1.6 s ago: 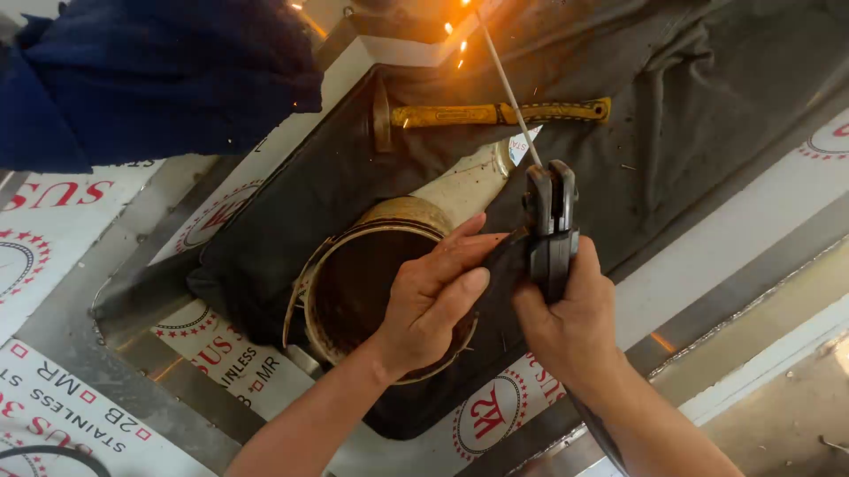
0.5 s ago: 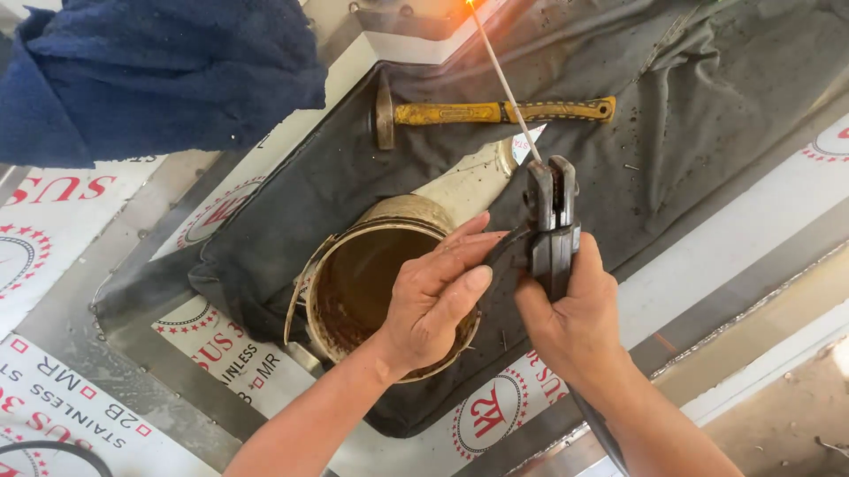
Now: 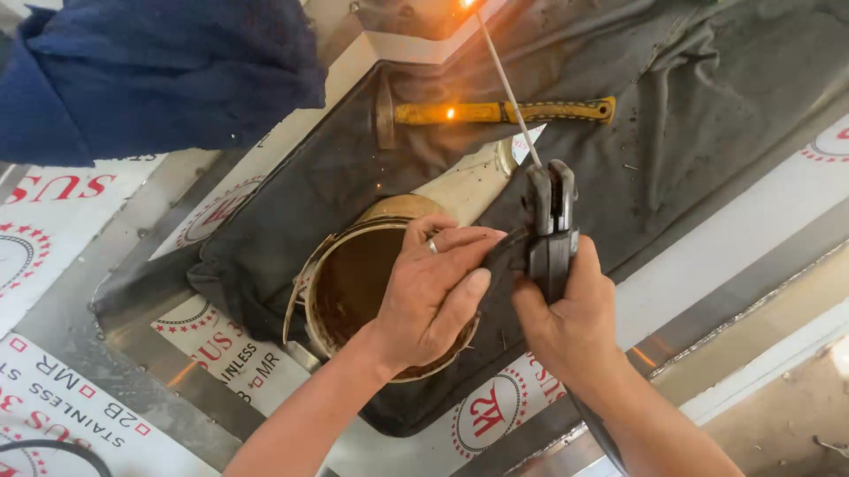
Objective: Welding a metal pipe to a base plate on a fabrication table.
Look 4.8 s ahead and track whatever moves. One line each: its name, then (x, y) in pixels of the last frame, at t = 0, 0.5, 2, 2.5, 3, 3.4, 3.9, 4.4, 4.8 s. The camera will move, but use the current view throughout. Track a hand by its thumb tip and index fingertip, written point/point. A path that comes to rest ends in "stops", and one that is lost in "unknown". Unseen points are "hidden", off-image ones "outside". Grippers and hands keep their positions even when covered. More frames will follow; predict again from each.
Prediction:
right hand: (522, 274)/(545, 260) (524, 277)/(538, 247) (516, 275)/(537, 246) (515, 280)/(534, 265) (510, 276)/(526, 255) (513, 276)/(531, 251) (512, 277)/(529, 256) (515, 280)/(529, 241) (512, 278)/(531, 247)

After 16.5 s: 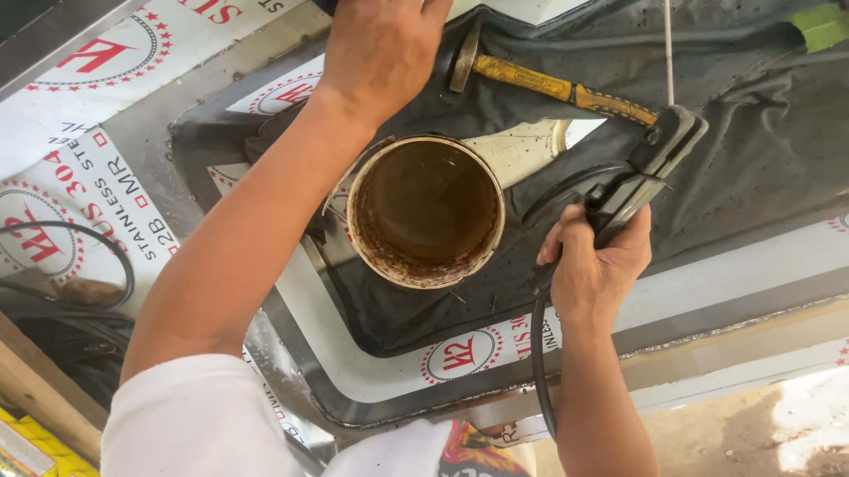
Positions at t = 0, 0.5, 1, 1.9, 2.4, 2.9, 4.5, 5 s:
black electrode holder with welding rod: (639, 179) (652, 160) (615, 157) (606, 226) (545, 158) (577, 156) (583, 104) (604, 104)
stained white bucket: (426, 212) (426, 212) (426, 212) (426, 212) (415, 180) (390, 196) (407, 171) (407, 171)
right hand: (576, 210)/(590, 202) (585, 190)/(596, 180) (562, 191)/(580, 184) (605, 211)/(607, 198) (485, 182)/(495, 183) (527, 170)/(539, 164) (515, 134)/(532, 132) (533, 132)/(548, 133)

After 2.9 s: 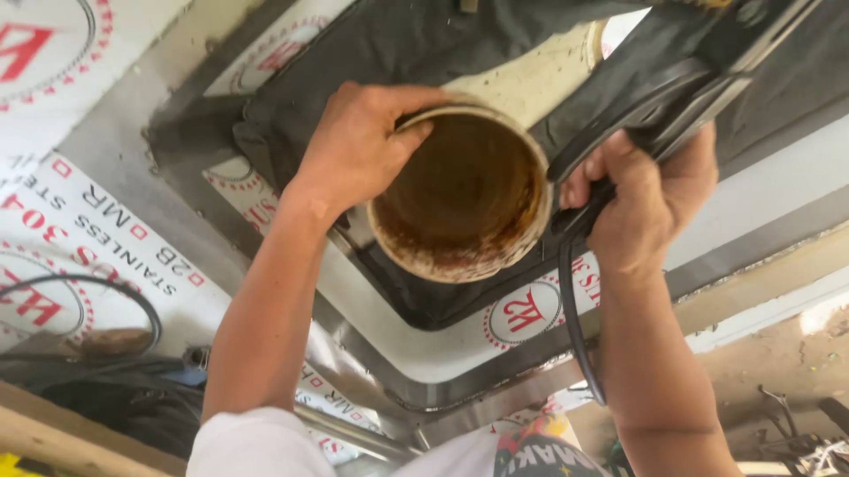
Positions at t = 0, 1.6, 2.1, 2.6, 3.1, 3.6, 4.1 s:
black electrode holder with welding rod: (690, 99) (680, 33) (710, 26) (711, 23) (717, 23) (704, 30) (699, 30)
stained white bucket: (456, 192) (467, 160) stops
right hand: (624, 129)/(637, 119) (599, 90)/(617, 82) (622, 83)/(638, 79) (626, 80)/(639, 77) (629, 85)/(642, 80) (620, 92)/(634, 88) (614, 92)/(629, 83)

